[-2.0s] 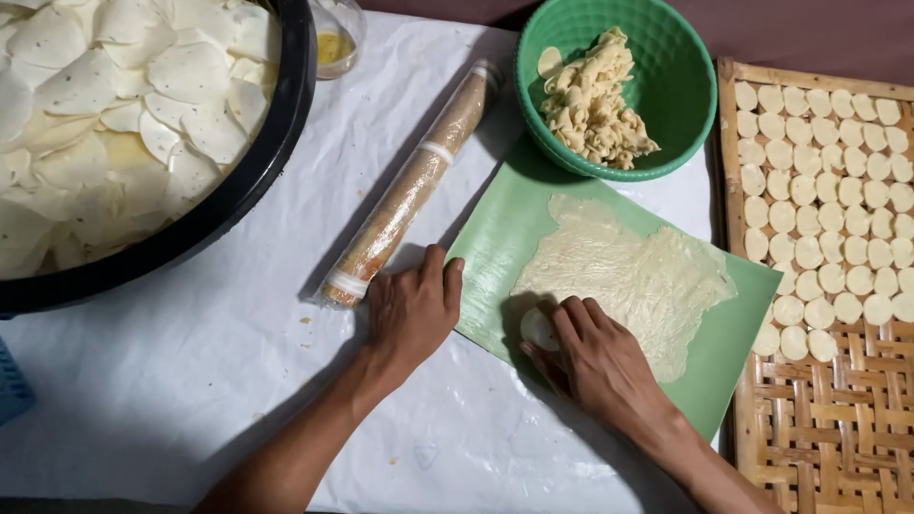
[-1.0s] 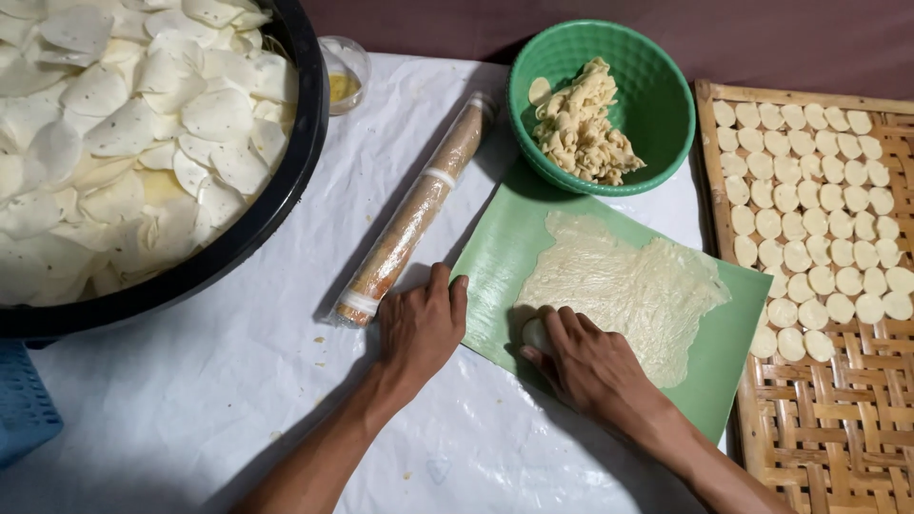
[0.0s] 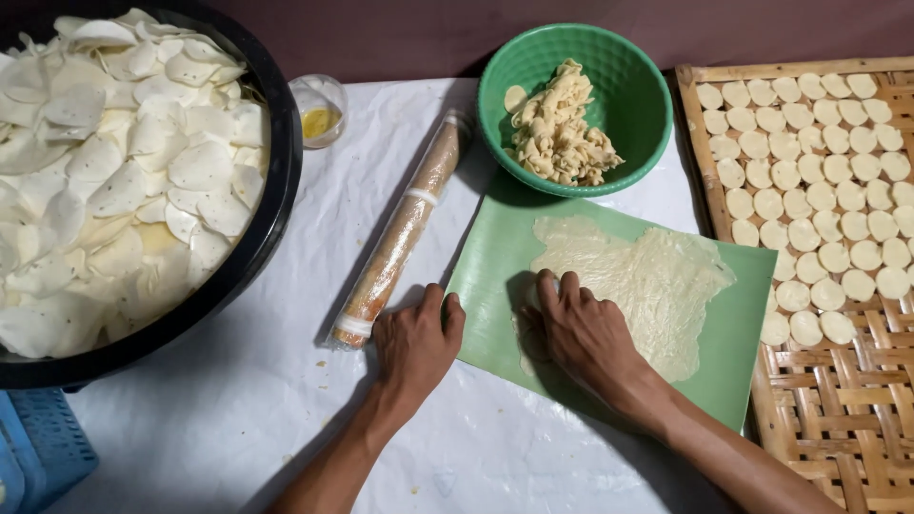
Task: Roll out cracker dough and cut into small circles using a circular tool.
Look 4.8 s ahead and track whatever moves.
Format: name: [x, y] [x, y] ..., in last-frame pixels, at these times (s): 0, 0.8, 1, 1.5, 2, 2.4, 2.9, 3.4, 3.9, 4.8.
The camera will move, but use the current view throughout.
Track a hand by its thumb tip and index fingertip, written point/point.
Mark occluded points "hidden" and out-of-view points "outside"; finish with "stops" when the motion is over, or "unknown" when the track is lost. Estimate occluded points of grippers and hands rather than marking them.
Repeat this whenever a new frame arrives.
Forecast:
small translucent round cutter: [538, 300] [550, 262] [543, 263] [542, 271] [570, 237] [557, 237] [560, 240] [597, 366] [590, 365] [600, 342]
right hand: [559, 313]/[546, 278] [550, 274]/[559, 245] [539, 274]/[562, 249] [551, 284]/[561, 249] [586, 251]/[587, 219] [554, 245]/[577, 225] [553, 251]/[575, 234] [586, 383]/[609, 347] [584, 378]/[605, 340] [586, 359]/[613, 328]

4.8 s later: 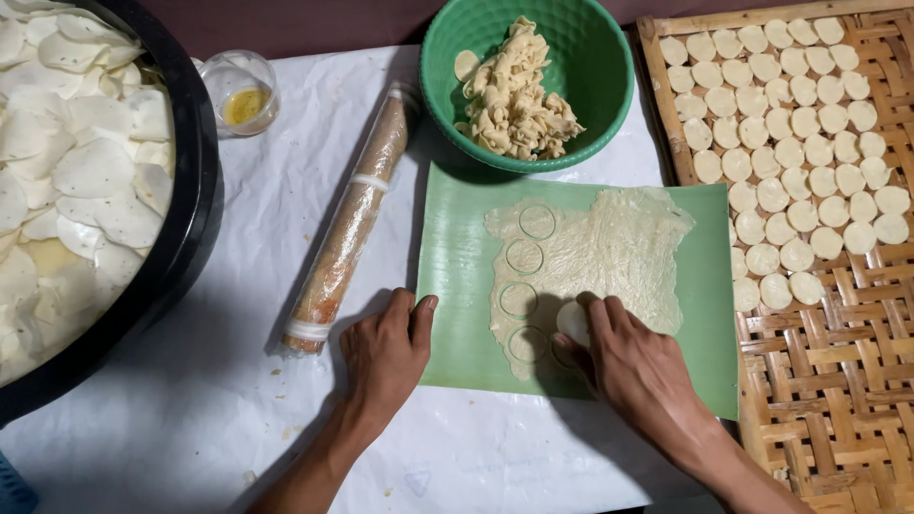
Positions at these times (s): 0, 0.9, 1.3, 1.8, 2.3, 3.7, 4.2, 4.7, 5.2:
small translucent round cutter: [574, 321] [552, 311] [552, 310] [561, 270] [557, 266] [573, 232] [570, 229] [617, 309] [591, 334]
green plastic mat with rolled dough: [577, 288] [579, 293] [581, 291] [580, 290] [577, 286] [576, 297] [574, 294] [547, 270] [544, 266]
left hand: [428, 301]/[409, 328] [428, 302]/[409, 329] [431, 304]/[412, 331] [432, 304]/[412, 330] [431, 305]/[412, 328] [430, 307]/[411, 330] [428, 307]/[412, 326] [405, 290]/[393, 315] [406, 290]/[394, 312]
right hand: [559, 340]/[587, 305] [540, 322]/[570, 294] [554, 327]/[572, 286] [574, 286]/[580, 249] [568, 282]/[578, 243] [572, 243]/[595, 215] [560, 237]/[586, 217] [608, 321]/[621, 285] [580, 344]/[618, 321]

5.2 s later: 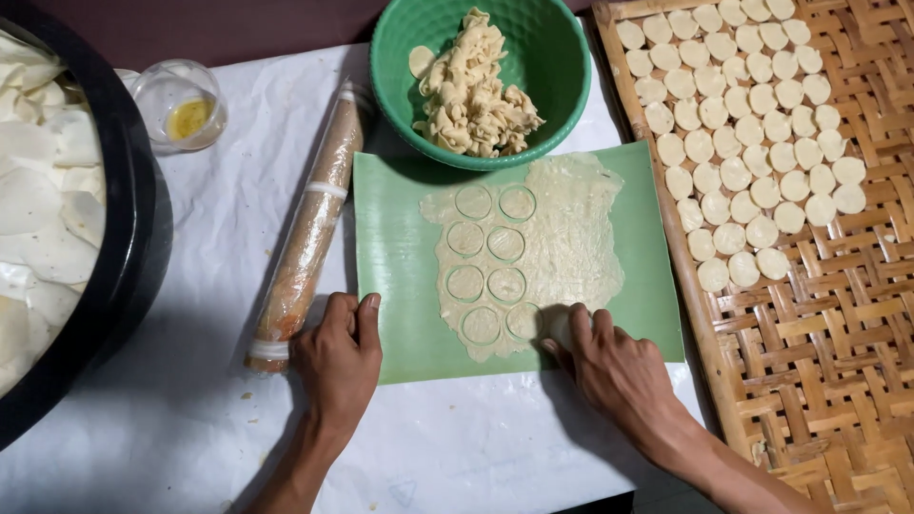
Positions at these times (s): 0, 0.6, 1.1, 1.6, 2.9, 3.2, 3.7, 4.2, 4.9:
small translucent round cutter: [561, 328] [558, 331] [548, 290] [546, 290] [536, 254] [537, 252] [546, 215] [542, 216] [556, 219]
green plastic mat with rolled dough: [510, 266] [510, 263] [513, 262] [513, 260] [515, 266] [514, 265] [515, 265] [515, 268] [478, 308]
left hand: [371, 301]/[360, 324] [374, 300]/[362, 324] [374, 300]/[360, 325] [373, 301]/[360, 326] [374, 302]/[360, 328] [372, 303]/[360, 324] [374, 304]/[362, 327] [375, 304]/[361, 330] [328, 339]/[310, 360]
right hand: [552, 339]/[587, 314] [550, 341]/[576, 307] [542, 304]/[559, 266] [536, 302]/[555, 270] [527, 263]/[552, 237] [529, 265]/[547, 231] [542, 222]/[565, 203] [535, 223]/[560, 195] [550, 232]/[570, 203]

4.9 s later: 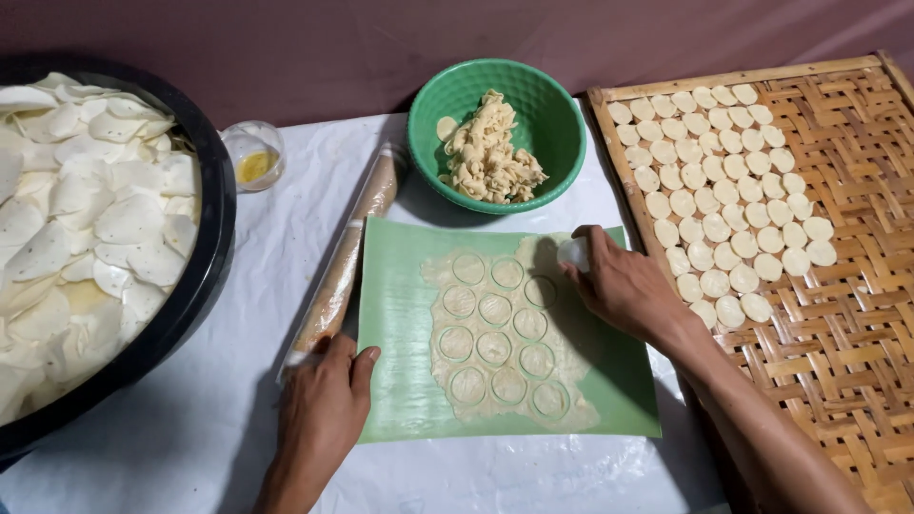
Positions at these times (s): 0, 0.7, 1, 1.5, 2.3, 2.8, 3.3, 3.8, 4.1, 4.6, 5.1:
small translucent round cutter: [573, 256] [531, 260] [535, 267] [583, 353] [573, 362] [579, 328] [567, 330] [571, 327] [582, 290] [571, 292] [570, 288]
left hand: [368, 355]/[351, 374] [376, 359]/[344, 322] [381, 361]/[349, 324] stops
right hand: [567, 266]/[585, 242] [520, 264]/[545, 247] [524, 272]/[550, 251] [576, 372]/[594, 337] [566, 377]/[589, 342] [570, 341]/[587, 310] [568, 343]/[585, 315] [559, 343]/[583, 315] [574, 301]/[592, 276] [563, 301]/[590, 283] [555, 300]/[589, 281]

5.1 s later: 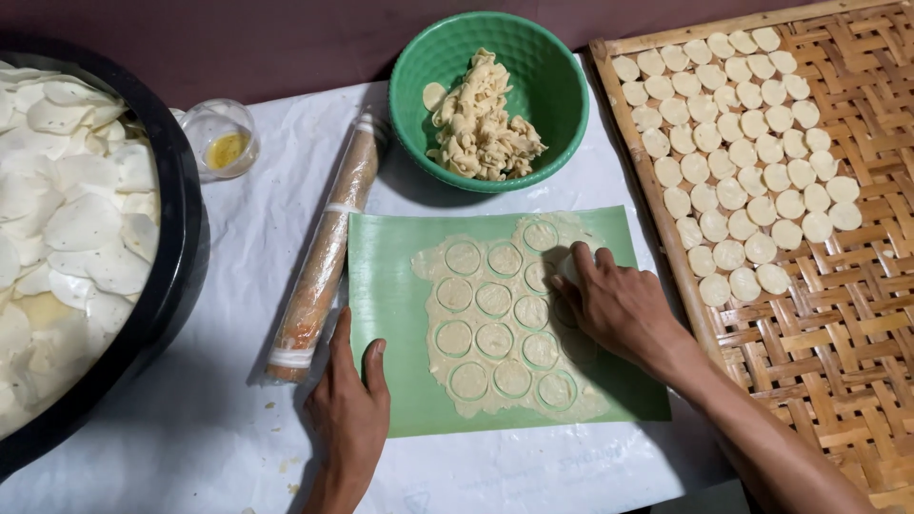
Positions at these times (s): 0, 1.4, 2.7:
small translucent round cutter: [568, 268] [603, 192] [611, 143]
green plastic mat with rolled dough: [501, 318] [506, 325] [547, 263]
left hand: [376, 349]/[342, 317] [375, 349]/[342, 316] [426, 305]/[452, 258]
right hand: [553, 282]/[588, 260] [593, 192]/[623, 173] [753, 288]/[732, 273]

